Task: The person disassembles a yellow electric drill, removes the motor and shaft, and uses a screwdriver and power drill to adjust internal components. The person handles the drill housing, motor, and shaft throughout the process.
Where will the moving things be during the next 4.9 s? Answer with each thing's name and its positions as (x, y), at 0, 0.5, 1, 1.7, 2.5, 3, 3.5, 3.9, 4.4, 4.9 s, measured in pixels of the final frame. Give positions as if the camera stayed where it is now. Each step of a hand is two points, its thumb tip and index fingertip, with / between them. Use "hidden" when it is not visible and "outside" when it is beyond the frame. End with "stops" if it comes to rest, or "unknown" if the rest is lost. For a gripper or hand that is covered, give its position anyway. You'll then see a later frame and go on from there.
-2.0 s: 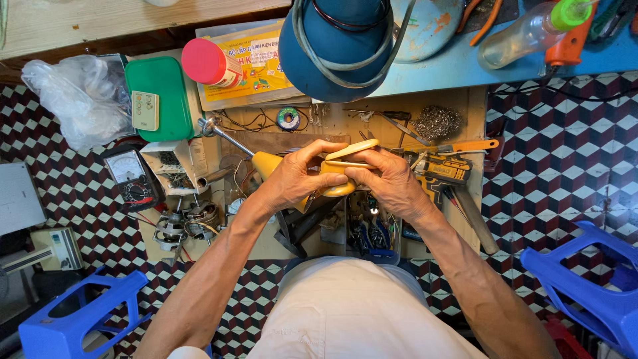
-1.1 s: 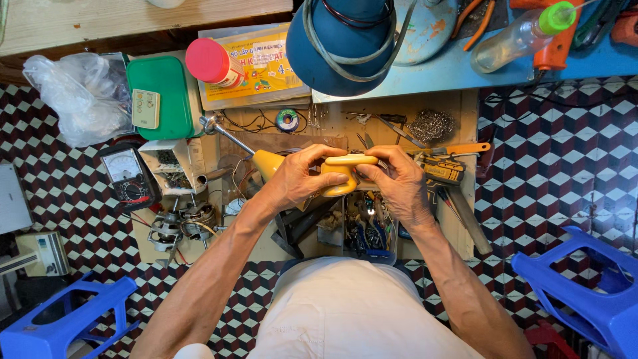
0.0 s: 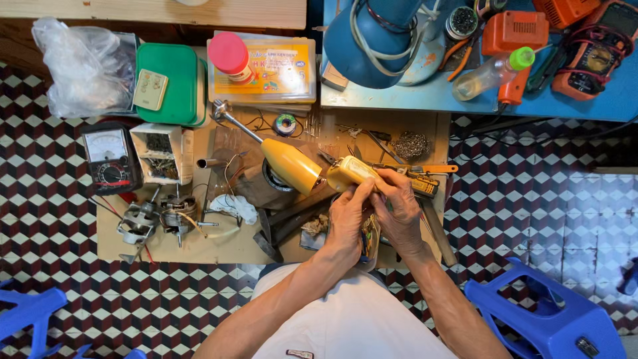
purple-handled screwdriver: hidden hidden hidden (375, 187) (375, 187) (375, 187) (375, 187) (376, 187) (464, 205) (466, 206)
left hand: (365, 184)/(372, 184) (363, 194)/(372, 203) (365, 188)/(375, 187) (356, 183)/(366, 181) (354, 179)/(361, 181) (357, 186)/(366, 184) (356, 184)/(366, 183) (357, 180)/(365, 179) stops
right hand: (372, 191)/(375, 180) (382, 121)/(385, 111) (373, 88)/(378, 85) (371, 189)/(371, 182) (381, 195)/(375, 179) (438, 154)/(437, 155) (383, 192)/(380, 183) (384, 200)/(379, 185) (472, 208)/(477, 194) (484, 209)/(498, 196)

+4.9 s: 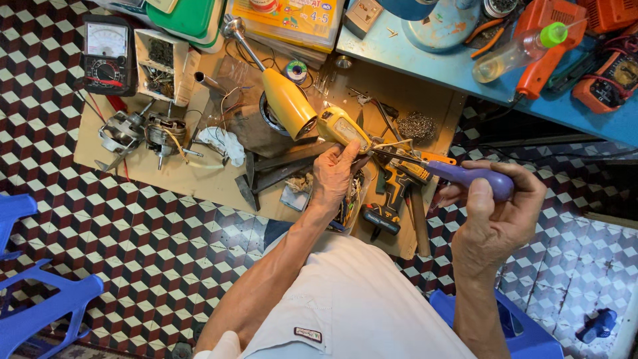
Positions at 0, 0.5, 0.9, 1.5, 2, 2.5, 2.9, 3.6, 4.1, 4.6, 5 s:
purple-handled screwdriver: (464, 177) (460, 173) (457, 170) (417, 170) (434, 155) (436, 197) (453, 183) (453, 146) (449, 134) stops
right hand: (481, 184)/(498, 173) (475, 178)/(494, 168) (475, 176)/(491, 167) (417, 180)/(437, 160) (418, 164)/(445, 133) (377, 159)/(376, 153) (385, 150)/(386, 145) (380, 141)/(383, 137) (381, 139)/(383, 136) (379, 146)/(389, 127) (384, 144)/(385, 137)

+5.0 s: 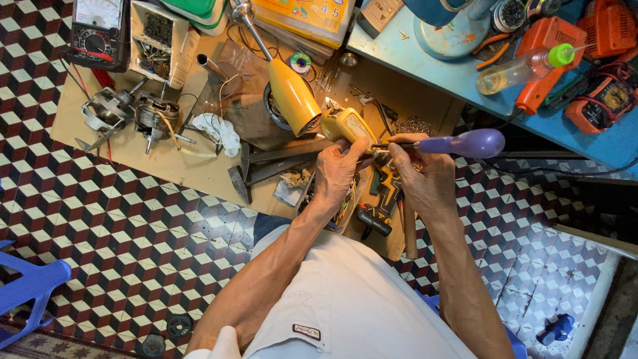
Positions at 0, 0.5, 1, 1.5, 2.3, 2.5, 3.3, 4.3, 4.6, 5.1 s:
yellow motor housing with metal shaft: (291, 93) (291, 93) (291, 93) (291, 93) (291, 93) (291, 93) (303, 89) (353, 75) (373, 79) (375, 102)
yellow handle housing with switch: (348, 127) (348, 127) (348, 126) (347, 126) (344, 131) (348, 133) (335, 145) (414, 99) (434, 78) (424, 81)
purple-handled screwdriver: (457, 145) (458, 144) (447, 151) (451, 147) (406, 182) (365, 167) (404, 187) stops
left hand: (364, 139)/(369, 142) (363, 140)/(368, 142) (365, 142)/(369, 145) (363, 141)/(368, 142) (361, 151)/(355, 157) (358, 162)/(349, 155) (324, 79)/(278, 73) (353, 27)/(363, 51) (374, 42)/(390, 65) (369, 74)/(386, 87)
right hand: (391, 148)/(392, 140) (381, 151)/(393, 137) (379, 149)/(388, 137) (376, 145)/(379, 145) (412, 150)/(411, 147) (396, 157)/(401, 148) (351, 147)/(361, 128) (421, 95)/(433, 67) (450, 72)/(458, 56) (440, 69)/(437, 68)

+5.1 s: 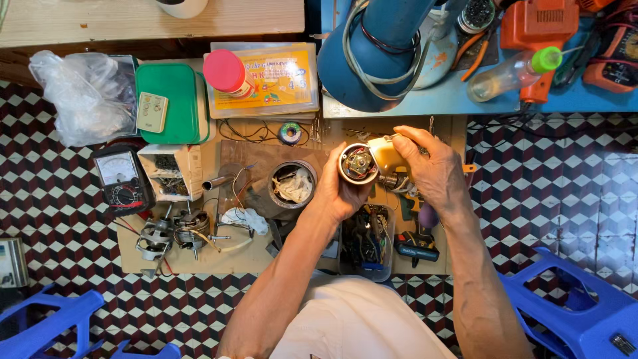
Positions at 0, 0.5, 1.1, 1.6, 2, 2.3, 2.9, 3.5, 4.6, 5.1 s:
yellow motor housing with metal shaft: (358, 165) (351, 167) (361, 167) (360, 168) (360, 167) (360, 167) (379, 198) (343, 212) (355, 209) (349, 206)
yellow handle housing with switch: (389, 152) (381, 151) (389, 152) (388, 153) (388, 153) (388, 155) (429, 221) hidden hidden (366, 255)
purple-handled screwdriver: (428, 212) (428, 212) (428, 212) (428, 212) (428, 212) (428, 212) (454, 279) hidden (350, 172) (350, 172)
left hand: (342, 142)/(363, 147) (339, 142)/(358, 150) (343, 143)/(366, 153) (343, 143)/(366, 152) (343, 144)/(364, 152) (341, 143)/(364, 151) (373, 175)/(379, 183) (366, 219)/(334, 195) (369, 222)/(348, 195) (361, 202)/(339, 187)
right hand: (398, 140)/(398, 130) (391, 138)/(391, 124) (401, 138)/(400, 128) (401, 140)/(400, 128) (400, 139)/(399, 128) (401, 143)/(401, 133) (441, 217)/(438, 204) (358, 166)/(363, 159) (349, 204)/(345, 192) (403, 199)/(401, 185)

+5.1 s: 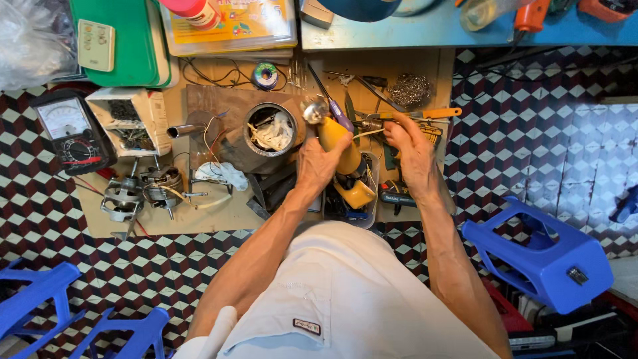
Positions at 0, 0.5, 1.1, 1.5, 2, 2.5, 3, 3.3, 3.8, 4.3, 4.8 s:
yellow motor housing with metal shaft: (337, 143) (333, 138) (295, 110) (293, 110) (332, 128) (366, 145) (360, 153) (353, 171) (335, 152) (339, 147) (332, 149)
yellow handle housing with switch: (356, 193) (360, 186) (360, 189) (356, 189) (349, 189) (351, 182) (352, 191) (357, 222) (353, 212) (357, 214) (359, 214)
left hand: (350, 136)/(325, 123) (339, 127)/(316, 109) (272, 84)/(274, 73) (263, 78)/(281, 80) (311, 104)/(311, 80) (350, 129)/(354, 110) (350, 131)/(343, 80) (348, 129)/(347, 99) (282, 60)/(294, 81) (281, 87)/(296, 73) (292, 96)/(282, 91)
right hand: (395, 129)/(392, 117) (374, 184)/(389, 155) (324, 159)/(341, 139) (315, 159)/(340, 127) (341, 176)/(358, 140) (353, 177)/(365, 147) (356, 194)/(361, 167) (354, 219)/(354, 191) (345, 195)/(357, 175) (349, 197)/(357, 175) (347, 196)/(357, 164)

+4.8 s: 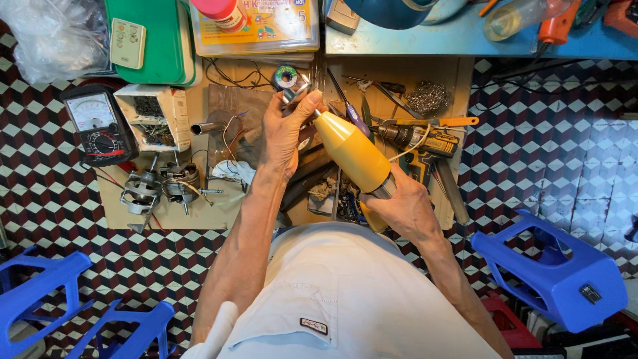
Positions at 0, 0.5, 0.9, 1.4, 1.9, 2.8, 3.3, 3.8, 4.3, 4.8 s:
yellow motor housing with metal shaft: (350, 150) (354, 145) (344, 146) (252, 112) (252, 112) (241, 126) (237, 112) (242, 118) (250, 128) (245, 123)
yellow handle housing with switch: (374, 215) (369, 216) (361, 215) (337, 192) (313, 168) hidden hidden hidden hidden hidden
left hand: (314, 97)/(303, 92) (316, 107)/(317, 94) (315, 104)/(317, 104) (202, 91)/(209, 92) (205, 93)/(208, 97) (173, 90)/(189, 74) (170, 81)/(188, 61) (190, 77)/(198, 85) (157, 49)/(182, 65) (51, 15)/(139, 61)
right hand: (363, 197)/(373, 166) (360, 199)/(368, 167) (347, 196)/(358, 165) (287, 148)/(287, 106) (280, 150)/(287, 112) (205, 98)/(221, 98) (197, 94)/(208, 90) (193, 101)/(205, 97) (194, 109)/(200, 104) (190, 107)/(192, 98)

